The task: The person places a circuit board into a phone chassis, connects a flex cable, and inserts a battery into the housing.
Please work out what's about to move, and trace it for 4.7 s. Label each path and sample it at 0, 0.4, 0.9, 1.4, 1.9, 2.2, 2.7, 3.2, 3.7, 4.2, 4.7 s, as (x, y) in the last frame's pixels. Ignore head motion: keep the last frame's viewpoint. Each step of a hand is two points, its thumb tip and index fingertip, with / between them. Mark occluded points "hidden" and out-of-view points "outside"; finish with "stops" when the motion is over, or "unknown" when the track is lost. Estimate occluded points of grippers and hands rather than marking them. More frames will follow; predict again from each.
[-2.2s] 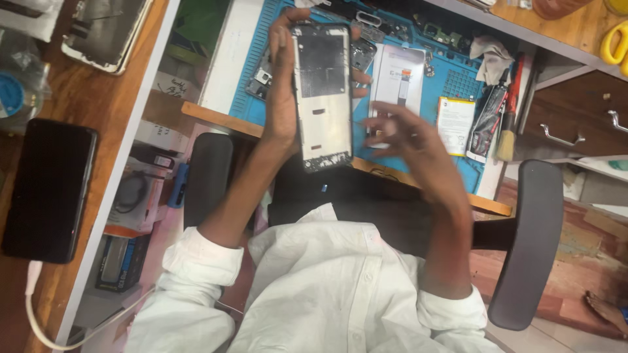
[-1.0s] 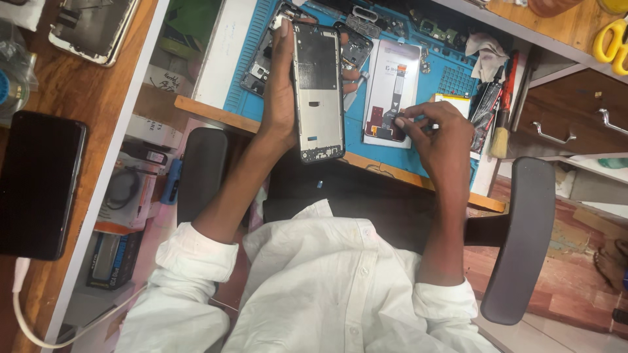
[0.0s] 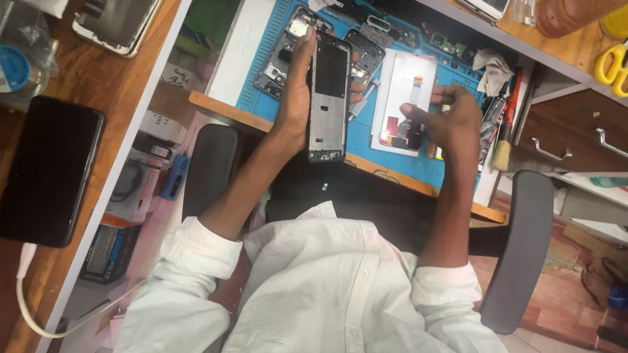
phone chassis frame: (329, 98) (329, 98) (329, 92) (335, 92) (348, 91) (349, 90) (363, 98) (372, 111) (373, 116) stops
replacement phone screen: (408, 102) (436, 97) (457, 106) (461, 99) (378, 111) (375, 116) (390, 118) (401, 110) (393, 114) (384, 119) (384, 119)
left hand: (306, 36)/(336, 41) (298, 41)/(337, 33) (297, 38)/(337, 21) (305, 44)/(340, 25) (325, 58)/(341, 25) (331, 62)/(342, 27) (354, 84)/(350, 28) (370, 90)/(373, 43) (372, 93)/(375, 46) stops
right hand: (405, 108)/(433, 93) (431, 106)/(460, 84) (503, 125)/(453, 89) (455, 152)/(487, 103) (365, 151)/(416, 104) (360, 157)/(414, 100) (378, 150)/(440, 96) (385, 140)/(447, 93) (377, 141)/(436, 88) (369, 153)/(420, 89) (369, 151)/(420, 88)

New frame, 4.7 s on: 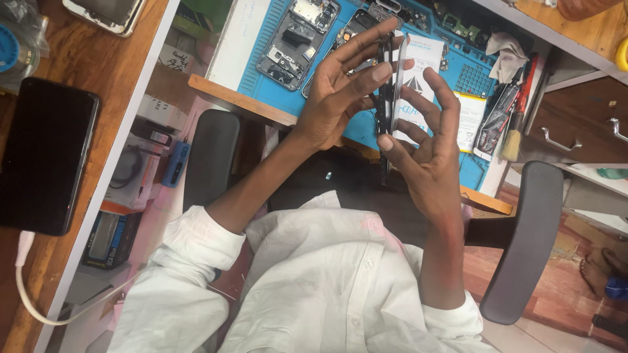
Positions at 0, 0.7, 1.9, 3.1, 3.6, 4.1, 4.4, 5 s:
replacement phone screen: (394, 108) (396, 104) (388, 106) (377, 75) (380, 79) (384, 88) (378, 90) (378, 89)
left hand: (382, 78)/(391, 25) (389, 93)/(395, 29) (389, 105)/(395, 36) (350, 39)/(373, 11) (354, 42)/(374, 12) (365, 51)/(382, 29) (370, 59)/(379, 31) (379, 66)/(389, 27)
right hand: (377, 142)/(433, 75) (378, 145)/(431, 81) (367, 144)/(396, 89) (420, 133)/(422, 105) (414, 123)/(404, 114) (425, 120)/(405, 124) (419, 122)/(395, 124) (404, 127)/(393, 124)

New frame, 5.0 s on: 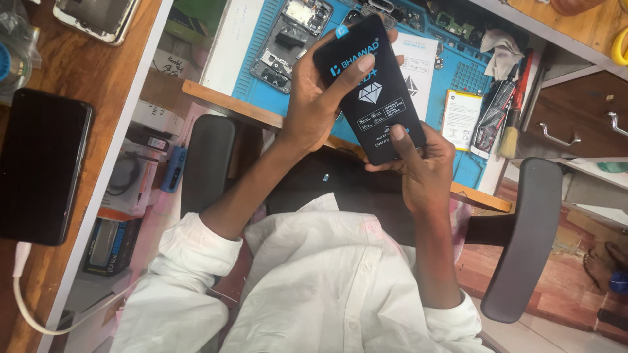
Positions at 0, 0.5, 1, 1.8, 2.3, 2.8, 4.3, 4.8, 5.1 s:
phone chassis frame: hidden (404, 91) (338, 78) (341, 79) (352, 78) (356, 81) (358, 89) stops
replacement phone screen: (369, 90) (407, 89) hidden hidden hidden hidden hidden hidden hidden
left hand: (368, 67)/(377, 28) (385, 94)/(364, 34) (350, 70)/(377, 57) (345, 67)/(368, 47) (387, 121)/(377, 44) (391, 126)/(392, 73) (403, 131)/(398, 92) (403, 133)/(400, 99) (395, 139)/(392, 104)
right hand: (397, 126)/(386, 123) (410, 130)/(424, 130) (377, 142)/(407, 114) (378, 142)/(388, 133) (393, 139)/(409, 126) (399, 139)/(426, 121) (405, 138)/(420, 116) (407, 143)/(424, 120) (405, 150)/(430, 128)

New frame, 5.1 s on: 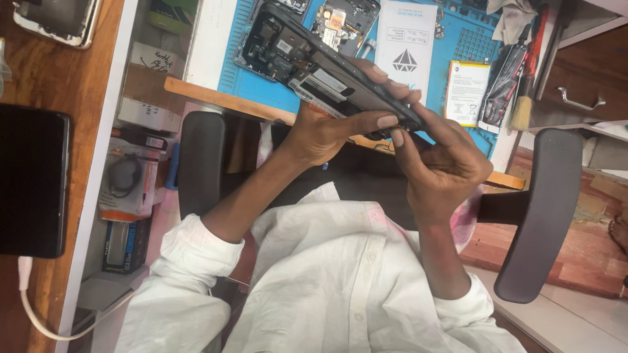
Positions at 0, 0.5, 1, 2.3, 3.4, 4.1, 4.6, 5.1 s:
phone chassis frame: (339, 75) (333, 82) (330, 89) (343, 65) (378, 96) (301, 51) (278, 40) (287, 40)
small circuit board: (332, 27) (332, 27) (332, 27) (332, 27) (332, 27) (332, 27) (315, 9) (344, 3)
left hand: (383, 121)/(376, 83) (385, 127)/(381, 99) (379, 134)/(374, 108) (385, 87)/(392, 46) (348, 71)/(377, 27) (251, 24)/(325, 26) (222, 13)/(299, 12) (233, 7)/(309, 7)
right hand: (398, 132)/(423, 106) (398, 134)/(421, 107) (399, 139)/(427, 118) (399, 117)/(407, 102) (390, 85)/(406, 63) (407, 74)/(423, 48) (332, 43)/outside (344, 22)/(350, 9)

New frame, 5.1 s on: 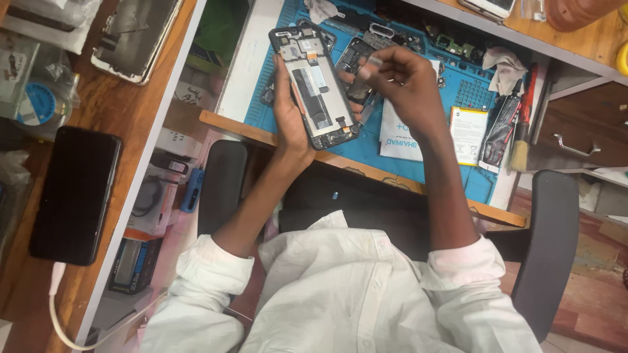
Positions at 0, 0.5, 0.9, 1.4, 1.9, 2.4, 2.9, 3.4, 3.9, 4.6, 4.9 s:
phone chassis frame: (314, 87) (317, 86) (328, 88) (327, 91) (367, 121) (376, 123) (374, 123) (373, 123) (371, 123) (379, 130) (378, 130)
small circuit board: (369, 67) (399, 55) (384, 56) (374, 59) (420, 47) (400, 76) (397, 80) (392, 79) (381, 82) (396, 91) (394, 90)
left hand: (272, 62)/(334, 63) (275, 59)/(333, 58) (293, 62)/(352, 63) (292, 64)/(351, 68) (370, 106)/(384, 83) (382, 120)/(391, 87) (384, 118)/(391, 87) (381, 114)/(389, 88) (374, 98)/(387, 89) (386, 117)/(384, 78) (383, 112)/(383, 80)
right hand: (362, 73)/(367, 64) (387, 72)/(381, 44) (405, 50)/(372, 45) (375, 78)/(368, 46) (438, 51)/(451, 34) (419, 73)/(428, 58) (416, 82)/(421, 68) (409, 75)/(417, 61) (395, 76)/(403, 61) (380, 83)/(387, 73) (376, 83)/(384, 71)

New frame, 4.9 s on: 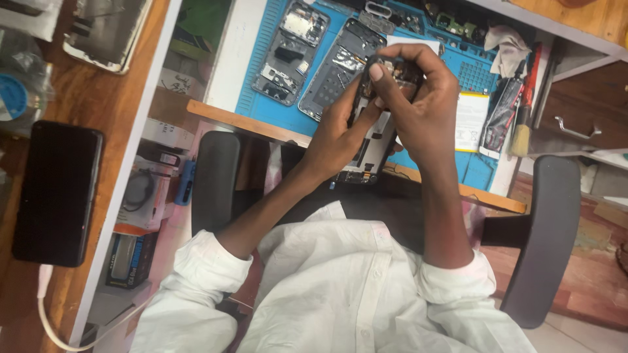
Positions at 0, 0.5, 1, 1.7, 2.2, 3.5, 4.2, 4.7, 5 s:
phone chassis frame: (375, 120) (373, 119) (373, 115) (361, 100) (302, 71) (364, 109) (366, 108) (346, 93) (291, 66)
small circuit board: (392, 77) (389, 77) (385, 76) (368, 57) (289, 16) (376, 70) (377, 69) (349, 49) (268, 16)
left hand: (381, 101)/(380, 66) (379, 103)/(378, 64) (380, 95)/(389, 73) (355, 79)/(364, 62) (272, 34)/(317, 35) (370, 93)/(381, 78) (370, 92)/(376, 64) (337, 67)/(349, 54) (267, 34)/(295, 23)
right hand: (374, 69)/(382, 56) (370, 78)/(383, 54) (386, 73)/(393, 58) (449, 49)/(445, 39) (356, 83)/(358, 68) (377, 72)/(373, 66) (370, 71)/(380, 61) (410, 53)/(413, 48) (358, 79)/(357, 70)

